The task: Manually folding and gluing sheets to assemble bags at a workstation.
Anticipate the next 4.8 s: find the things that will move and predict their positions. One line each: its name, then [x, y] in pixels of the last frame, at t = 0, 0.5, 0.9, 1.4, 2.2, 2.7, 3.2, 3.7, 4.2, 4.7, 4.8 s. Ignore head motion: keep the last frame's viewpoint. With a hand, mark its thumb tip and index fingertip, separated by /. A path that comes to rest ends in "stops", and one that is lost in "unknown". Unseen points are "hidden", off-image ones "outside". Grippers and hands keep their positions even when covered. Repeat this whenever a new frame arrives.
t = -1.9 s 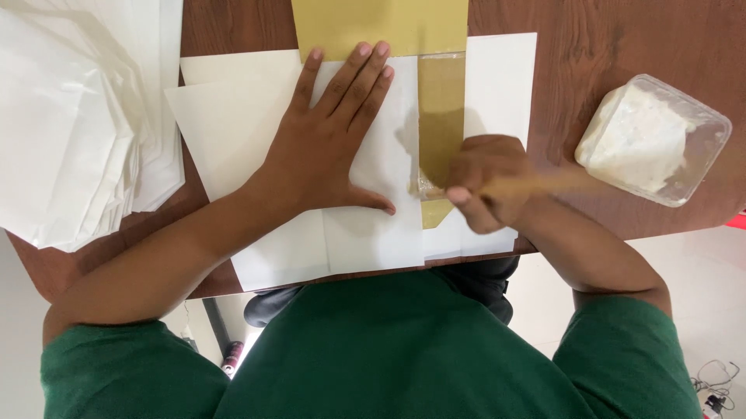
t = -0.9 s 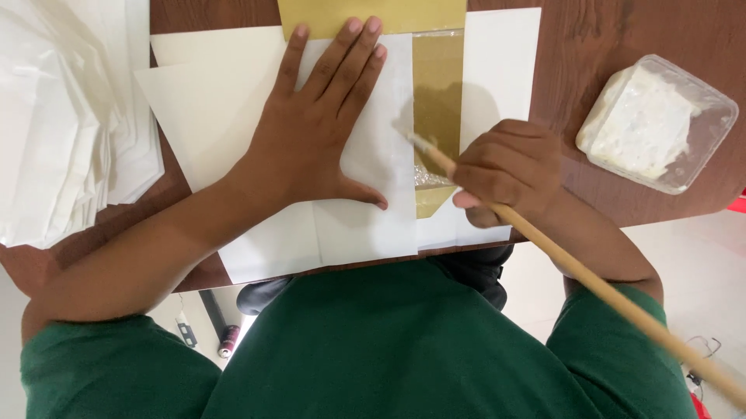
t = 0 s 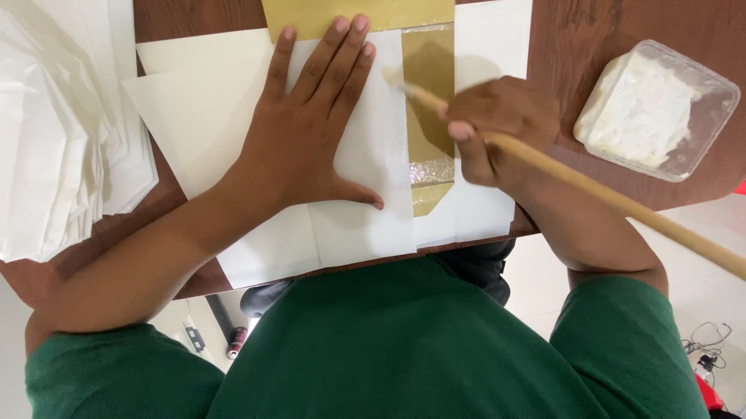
wooden-handled glue brush: [565, 176] [520, 85] [538, 229] [568, 215] [573, 185] [568, 233] [554, 202] outside outside outside outside
left hand: [390, 210]/[369, 43] [390, 209]/[369, 42] [391, 210]/[369, 42] [391, 210]/[371, 43] [393, 212]/[373, 44] [390, 210]/[371, 44] [394, 211]/[372, 43] [384, 211]/[385, 49] [562, 186]/[644, 66] [609, 157]/[723, 60] [599, 156]/[726, 64]
right hand: [457, 126]/[454, 130] [463, 115]/[458, 143] [448, 205]/[473, 199] [470, 156]/[463, 161] [453, 177]/[455, 174] [452, 205]/[464, 198] [453, 199]/[455, 194] [741, 100]/[731, 102] outside outside/[739, 153] outside/[733, 164]

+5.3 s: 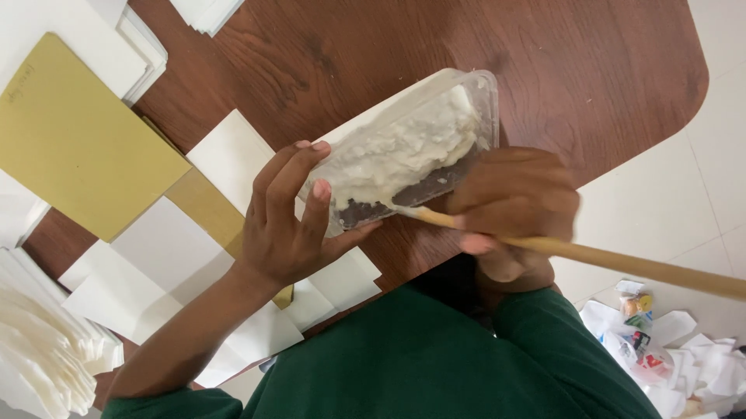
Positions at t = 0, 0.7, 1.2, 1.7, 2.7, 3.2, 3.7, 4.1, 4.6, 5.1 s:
wooden-handled glue brush: [565, 249] [568, 216] [585, 169] [374, 325] [267, 316] outside outside outside outside outside
clear plastic tub of white glue: [402, 151] [383, 141] [367, 162] stops
left hand: [387, 209]/[325, 187] [389, 219]/[308, 144] [284, 240]/[212, 192] [265, 314]/[175, 248] [252, 299]/[183, 242] stops
right hand: [466, 244]/[462, 225] [496, 202]/[482, 184] [635, 212]/[608, 189] [377, 335]/[361, 312] [243, 321]/[268, 309] [274, 399]/[288, 351] [264, 390]/[284, 343] [269, 399]/[296, 346] [275, 395]/[299, 351] [285, 397]/[321, 359]

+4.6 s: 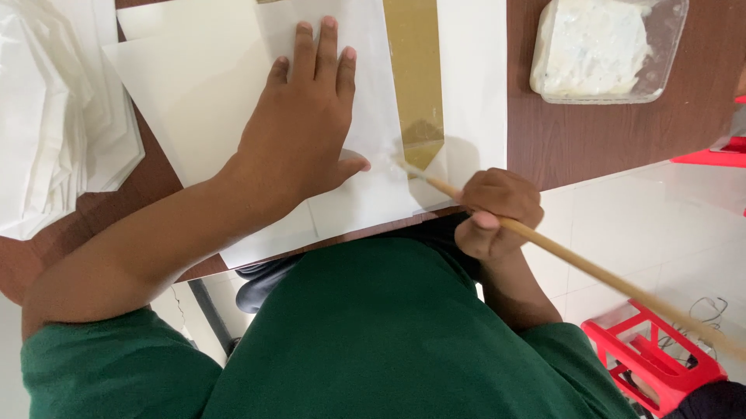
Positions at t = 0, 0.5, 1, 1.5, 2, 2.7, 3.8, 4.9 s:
wooden-handled glue brush: [565, 255] [564, 248] [553, 197] [559, 255] [555, 225] [562, 222] [554, 208] [595, 163]
left hand: [365, 163]/[348, 49] [367, 161]/[348, 47] [367, 158]/[349, 46] [367, 160]/[348, 47] [367, 159]/[345, 46] [365, 161]/[347, 48] [365, 161]/[345, 50] [380, 142]/[367, 34]
right hand: [482, 215]/[464, 200] [478, 225]/[466, 221] [451, 207]/[444, 219] [465, 221]/[450, 215] [455, 209]/[446, 214] [474, 212]/[458, 213] [460, 177]/[444, 177] [555, 153]/[547, 149]

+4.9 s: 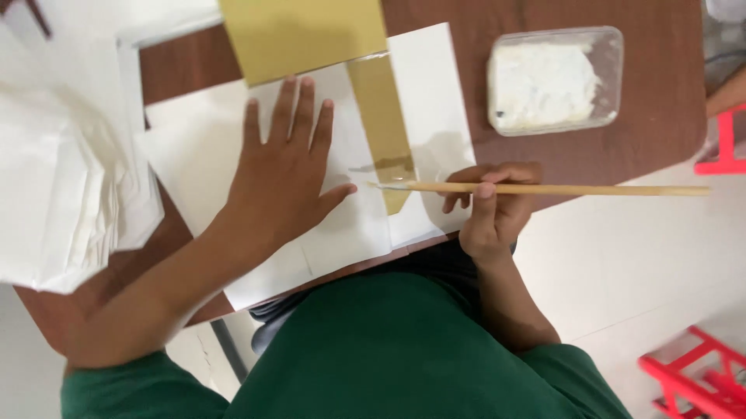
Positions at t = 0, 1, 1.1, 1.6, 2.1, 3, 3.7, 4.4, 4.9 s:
wooden-handled glue brush: [539, 189] [545, 118] [545, 109] [534, 96] [533, 90] stops
white paper bag sheet: [361, 163] [361, 163] [361, 163] [361, 163] [361, 163] [362, 163] [360, 164] [347, 163] [344, 161]
left hand: [356, 188]/[333, 104] [533, 86]/[541, 96] [536, 78]/[545, 84] [529, 57]/[533, 71] [374, 115]/[364, 88] [338, 161]/[326, 114] [335, 160]/[326, 112] [335, 155]/[324, 110] [336, 158]/[329, 102]
right hand: [491, 184]/[490, 181] [672, 103]/[665, 115] [668, 96]/[665, 106] [652, 82]/[650, 94] [605, 160]/[601, 168] [401, 174]/[413, 145] [394, 141]/[420, 99] [357, 128]/[371, 139] [354, 127]/[372, 141]

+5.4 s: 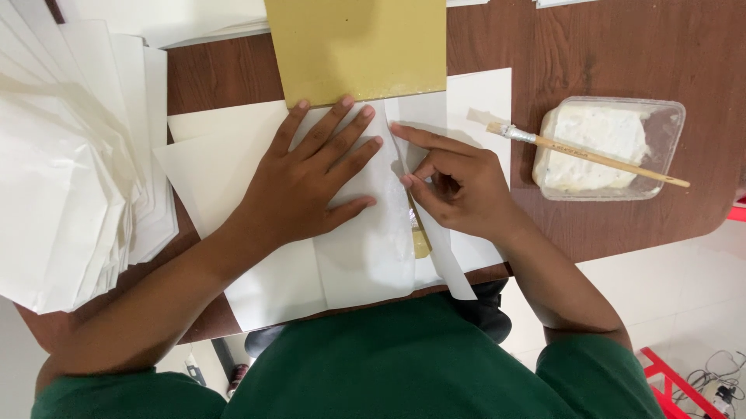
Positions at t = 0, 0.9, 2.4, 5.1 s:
left hand: [380, 196]/[378, 142] [379, 187]/[377, 143] [359, 204]/[289, 127] [366, 259]/[385, 170]
right hand: [405, 177]/[421, 193] [407, 178]/[424, 194] [405, 29]/outside [459, 39]/[546, 36]

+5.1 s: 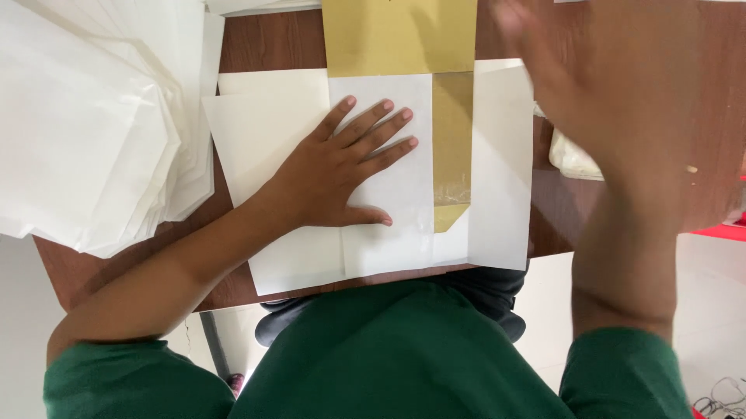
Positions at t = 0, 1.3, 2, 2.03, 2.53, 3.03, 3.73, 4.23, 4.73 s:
left hand: [395, 226]/[416, 139] [394, 124]/[392, 85] [394, 118]/[394, 84] [394, 119]/[394, 84] [395, 120]/[395, 81] [396, 119]/[395, 81] [396, 122]/[394, 83] [403, 188]/[396, 83] unknown
right hand: outside/[575, 3] [442, 136]/[449, 151] [437, 137]/[443, 149] [437, 137]/[443, 149] [435, 137]/[444, 151] [434, 133]/[452, 153] [456, 178]/[458, 172] [430, 277]/[456, 242] [444, 268]/[450, 262]

